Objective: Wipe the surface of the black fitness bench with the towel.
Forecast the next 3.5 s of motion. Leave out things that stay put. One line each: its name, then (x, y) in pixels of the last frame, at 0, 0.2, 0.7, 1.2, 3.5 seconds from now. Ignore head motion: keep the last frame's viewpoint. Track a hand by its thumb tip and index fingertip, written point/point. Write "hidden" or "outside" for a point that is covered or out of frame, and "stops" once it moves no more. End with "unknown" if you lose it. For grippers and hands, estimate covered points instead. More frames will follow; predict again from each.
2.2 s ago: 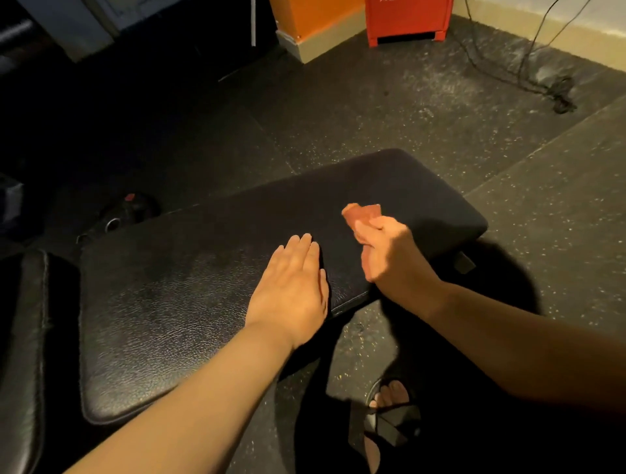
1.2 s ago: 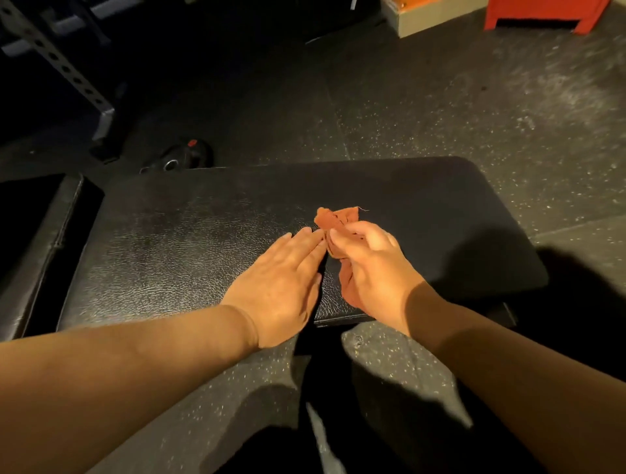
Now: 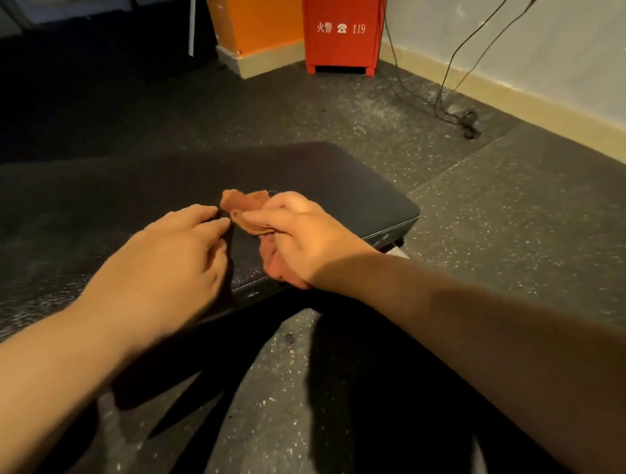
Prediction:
reddish-orange towel: (256, 223) (299, 210) (282, 232) (221, 259) (357, 238)
left hand: (223, 243)/(233, 216) (223, 236)/(230, 224) (234, 248)/(239, 243) (177, 282)/(188, 268) (324, 242)/(337, 218)
right hand: (260, 232)/(249, 231) (305, 218)/(293, 222) (292, 237)/(289, 243) (243, 258)/(214, 247) (346, 238)/(370, 222)

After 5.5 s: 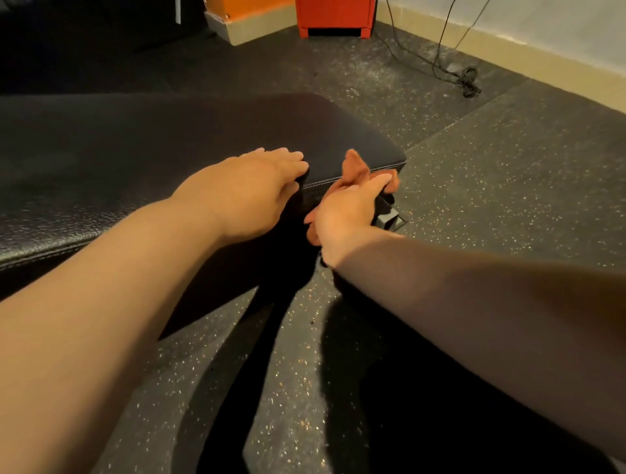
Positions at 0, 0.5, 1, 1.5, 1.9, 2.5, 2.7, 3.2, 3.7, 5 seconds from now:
reddish-orange towel: (354, 178) (341, 183) (330, 187) (335, 181) (316, 189) (316, 193) (256, 208) (227, 208) (219, 216) (209, 195)
left hand: (295, 181)/(311, 159) (293, 180)/(310, 159) (285, 185)/(307, 162) (268, 187)/(298, 162) (268, 191)/(298, 173) (192, 202)/(233, 178) (185, 198)/(227, 175) (142, 201)/(188, 178) (104, 210)/(156, 186) (92, 207)/(121, 183)

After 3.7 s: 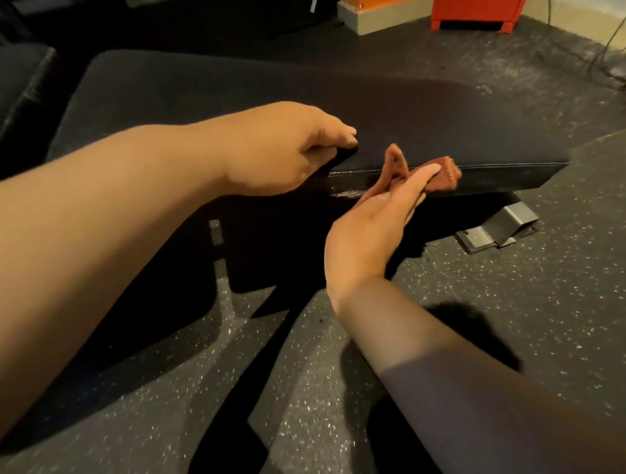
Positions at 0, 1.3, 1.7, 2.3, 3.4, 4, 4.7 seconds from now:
reddish-orange towel: (404, 176) (399, 156) (428, 163) (426, 168) (530, 162) (397, 168) (325, 148)
left hand: (325, 152)/(362, 140) (318, 148)/(329, 135) (321, 152)/(341, 130) (380, 166)/(399, 136) (449, 162)/(467, 138) (314, 142)/(341, 125) (194, 127)/(213, 116)
right hand: (398, 172)/(435, 158) (390, 186)/(421, 137) (413, 176)/(457, 164) (426, 181)/(456, 153) (497, 171)/(551, 145) (395, 188)/(425, 136) (310, 190)/(306, 130)

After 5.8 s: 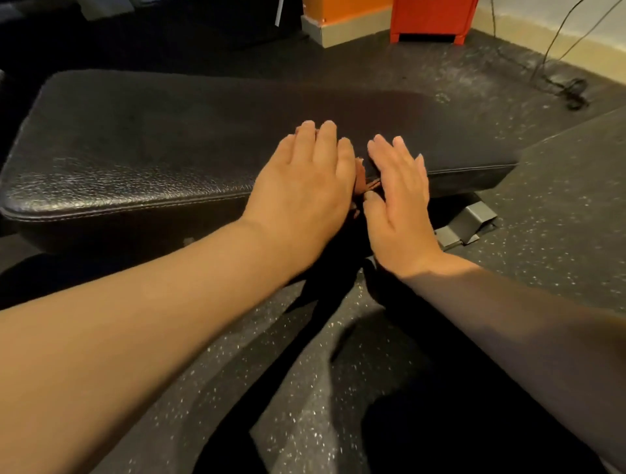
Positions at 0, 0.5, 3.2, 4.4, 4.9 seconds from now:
reddish-orange towel: (356, 174) (364, 174) (313, 203) hidden (425, 173)
left hand: (336, 176)/(337, 127) (336, 179)/(338, 140) (271, 162)/(303, 149) (348, 171)/(372, 152) (384, 167)/(402, 148)
right hand: (375, 198)/(371, 147) (376, 211)/(365, 147) (328, 191)/(367, 176) unknown

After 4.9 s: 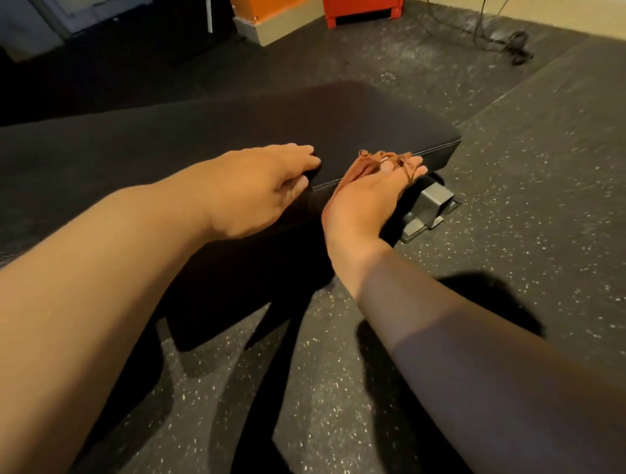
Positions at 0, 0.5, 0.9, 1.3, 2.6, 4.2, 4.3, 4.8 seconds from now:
reddish-orange towel: (364, 170) (376, 160) (394, 161) (399, 155) (438, 144) hidden hidden hidden
left hand: (305, 180)/(325, 153) (336, 164)/(347, 143) (349, 167)/(357, 141) (370, 165)/(382, 139) (367, 163)/(380, 138) (124, 204)/(185, 181) (122, 203)/(180, 182) (127, 200)/(174, 175)
right hand: (394, 169)/(410, 166) (414, 156)/(436, 161) (411, 158)/(427, 167) (425, 147)/(444, 148) (450, 140)/(457, 139) unknown

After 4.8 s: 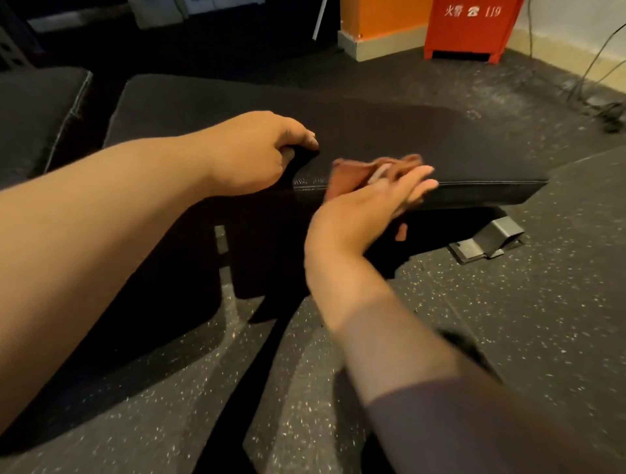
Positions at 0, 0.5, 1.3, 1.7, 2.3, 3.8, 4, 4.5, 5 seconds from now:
reddish-orange towel: hidden (364, 182) (376, 179) (387, 174) (425, 167) (430, 169) (422, 169) (481, 167) (524, 178)
left hand: (286, 150)/(321, 141) (298, 152)/(330, 142) (320, 158)/(319, 153) (339, 146)/(319, 149) (386, 158)/(366, 147) (373, 162)/(353, 143) (323, 170)/(307, 141) (314, 172)/(296, 157) (375, 162)/(359, 148)

